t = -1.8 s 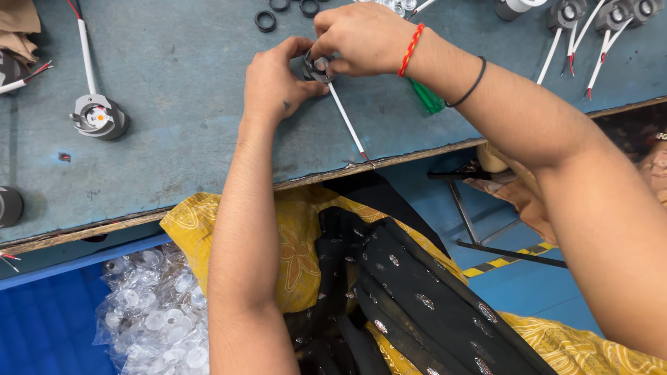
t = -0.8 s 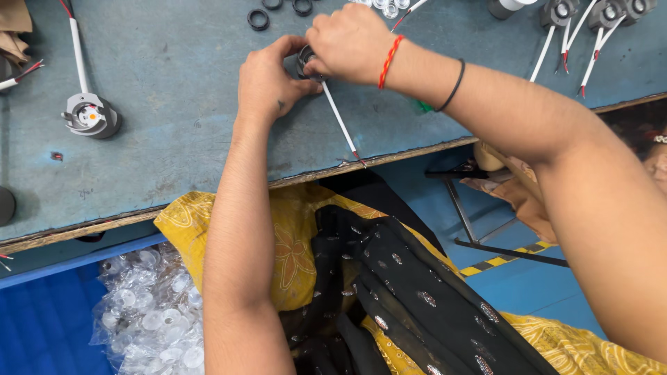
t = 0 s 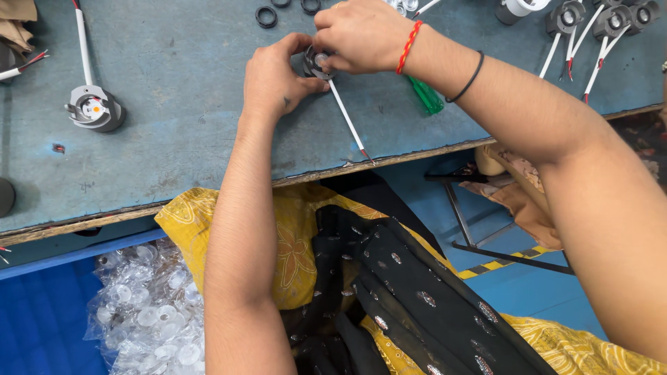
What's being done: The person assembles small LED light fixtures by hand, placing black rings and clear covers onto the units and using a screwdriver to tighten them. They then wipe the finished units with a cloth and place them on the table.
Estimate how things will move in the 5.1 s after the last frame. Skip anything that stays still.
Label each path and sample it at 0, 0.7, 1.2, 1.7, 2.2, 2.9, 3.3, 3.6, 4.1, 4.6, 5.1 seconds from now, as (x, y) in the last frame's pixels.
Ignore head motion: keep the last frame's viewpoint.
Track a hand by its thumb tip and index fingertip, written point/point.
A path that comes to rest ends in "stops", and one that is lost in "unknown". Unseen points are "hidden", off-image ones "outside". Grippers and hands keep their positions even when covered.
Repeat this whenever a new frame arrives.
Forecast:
grey LED fixture with white cable: (318, 64) (320, 60) (317, 62) (311, 53) (258, 26) outside outside outside outside outside outside
green-handled screwdriver: (417, 86) (417, 86) (417, 86) (424, 71) (448, 81) (379, 58) (397, 43) (386, 51) (389, 56) (406, 52) (369, 64)
left hand: (325, 89)/(310, 45) (326, 87)/(310, 41) (322, 86)/(307, 42) (322, 79)/(302, 33) outside outside outside outside outside outside outside
right hand: (327, 68)/(323, 48) (320, 67)/(330, 45) (321, 62)/(322, 52) (396, 86)/(417, 46) (385, 85)/(364, 76) (317, 66)/(304, 67) (320, 66)/(313, 45) (314, 74)/(309, 50) (311, 77)/(304, 49) (310, 83)/(296, 65) (303, 86)/(283, 75)

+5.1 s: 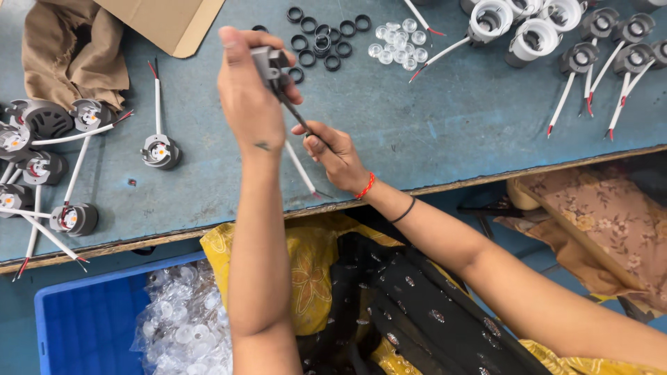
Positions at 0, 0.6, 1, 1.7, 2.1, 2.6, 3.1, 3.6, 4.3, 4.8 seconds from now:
grey LED fixture with white cable: (269, 69) (270, 76) (229, 83) (253, 88) (269, 84) (280, 76) (256, 93) (396, 135) (470, 93) (500, 104)
green-handled screwdriver: (311, 132) (308, 133) (313, 128) (315, 128) (314, 135) (315, 139) (393, 148) (410, 135) (466, 106) (415, 150)
left hand: (217, 31)/(279, 42) (223, 62)/(276, 60) (142, 46)/(235, 55) (184, 39)/(263, 66) (188, 29)/(276, 62) (212, 51)/(283, 67) (185, 58)/(258, 61) (369, 109)/(395, 118) (398, 155)/(396, 146) (335, 153)/(328, 141)
right hand: (309, 138)/(295, 129) (307, 138)/(294, 132) (314, 135)/(301, 125) (312, 134)/(304, 120) (309, 137)/(300, 126) (313, 146)/(301, 137) (380, 157)/(369, 144) (392, 146)/(399, 125) (443, 120)/(459, 97) (412, 154)/(415, 144)

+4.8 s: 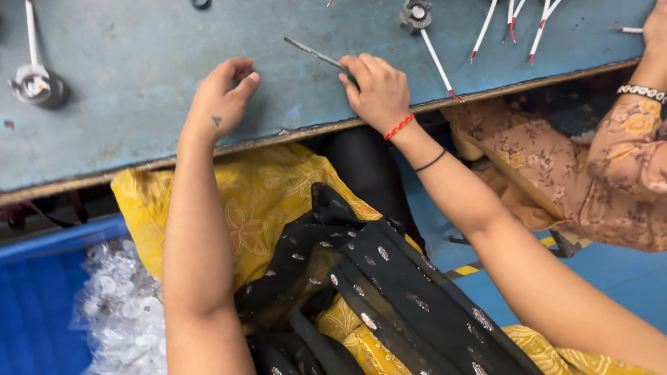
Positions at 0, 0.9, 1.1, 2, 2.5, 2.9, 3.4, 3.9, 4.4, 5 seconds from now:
green-handled screwdriver: (345, 70) (330, 45) (338, 42) (354, 36) stops
grey LED fixture with white cable: (39, 85) (39, 85) (39, 85) (243, 83) (252, 60) (279, 67) (278, 68) (272, 63) stops
black plastic ring: hidden hidden hidden hidden (435, 61) (431, 70) outside (270, 9) stops
clear round lens cover: hidden hidden hidden hidden hidden hidden hidden (337, 6) (283, 67) (285, 67)
left hand: (255, 75)/(248, 63) (264, 61)/(263, 51) (186, 25)/outside (239, 107)/(256, 74) (236, 89)/(255, 55) (262, 94)/(277, 48) (268, 94)/(284, 53) (289, 99)/(280, 35) (290, 95)/(279, 50) (292, 93)/(281, 47)
right hand: (342, 75)/(344, 63) (330, 52)/(337, 40) (335, 50)/(337, 39) outside outside (426, 85)/(425, 66) outside (337, 8)/outside (287, 60)/(286, 55) (288, 59)/(291, 54)

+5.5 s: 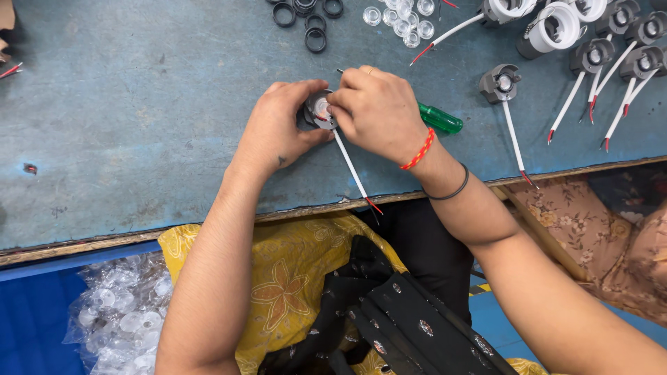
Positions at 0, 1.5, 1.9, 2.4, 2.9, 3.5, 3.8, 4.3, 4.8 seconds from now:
grey LED fixture with white cable: (321, 110) (323, 112) (323, 112) (324, 111) (326, 113) (330, 112) (331, 109) (332, 108) (335, 97)
black plastic ring: (316, 41) (316, 41) (316, 41) (313, 42) (373, 133) (359, 133) (362, 134) (364, 134) (372, 130)
clear round lens cover: (324, 108) (327, 111) (326, 112) (325, 110) (328, 111) (331, 111) (332, 108) (334, 107) (336, 96)
left hand: (327, 139)/(323, 85) (327, 139)/(323, 85) (326, 139)/(324, 84) (326, 138)/(323, 83) (327, 140)/(327, 86) (330, 140)/(330, 84) (332, 136)/(328, 78) (334, 137)/(329, 79) (340, 126)/(331, 71)
right hand: (333, 110)/(333, 103) (334, 115)/(326, 105) (334, 115)/(326, 104) (316, 59)/(314, 49) (388, 128)/(384, 130) (366, 148)/(365, 119) (361, 149)/(363, 122) (361, 148)/(363, 121) (371, 144)/(373, 118)

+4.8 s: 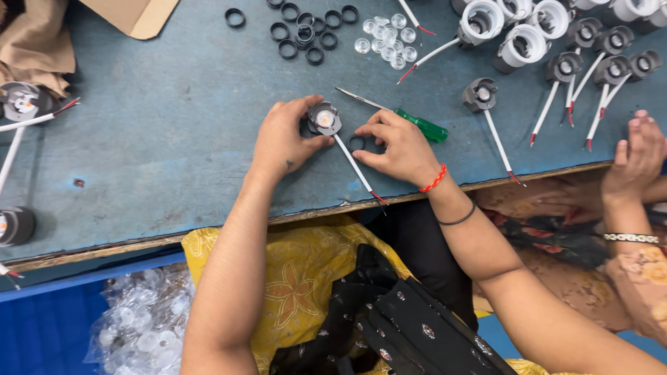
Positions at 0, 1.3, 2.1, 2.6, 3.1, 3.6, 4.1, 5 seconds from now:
black plastic ring: (356, 144) (325, 122) stops
right hand: (357, 157)/(357, 135) (333, 130)/(329, 114) (337, 128)/(326, 116) (333, 124)/(334, 109) (338, 130)/(326, 117) (335, 130)/(324, 117) (339, 132)/(323, 118) (341, 133)/(327, 113)

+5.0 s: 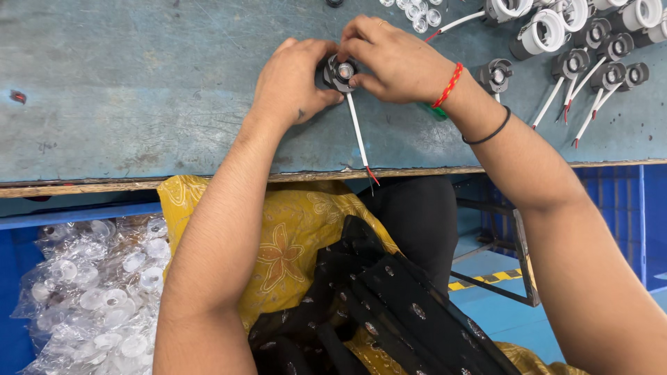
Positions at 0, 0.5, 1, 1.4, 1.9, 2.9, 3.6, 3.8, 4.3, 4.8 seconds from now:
right hand: (355, 85)/(344, 58) (352, 81)/(346, 63) (356, 79)/(348, 64) (348, 81)/(355, 59) (344, 78)/(352, 54) (355, 79)/(344, 65) (348, 82)/(360, 65) (355, 80)/(345, 65) (351, 81)/(340, 64) (341, 71)/(352, 57)

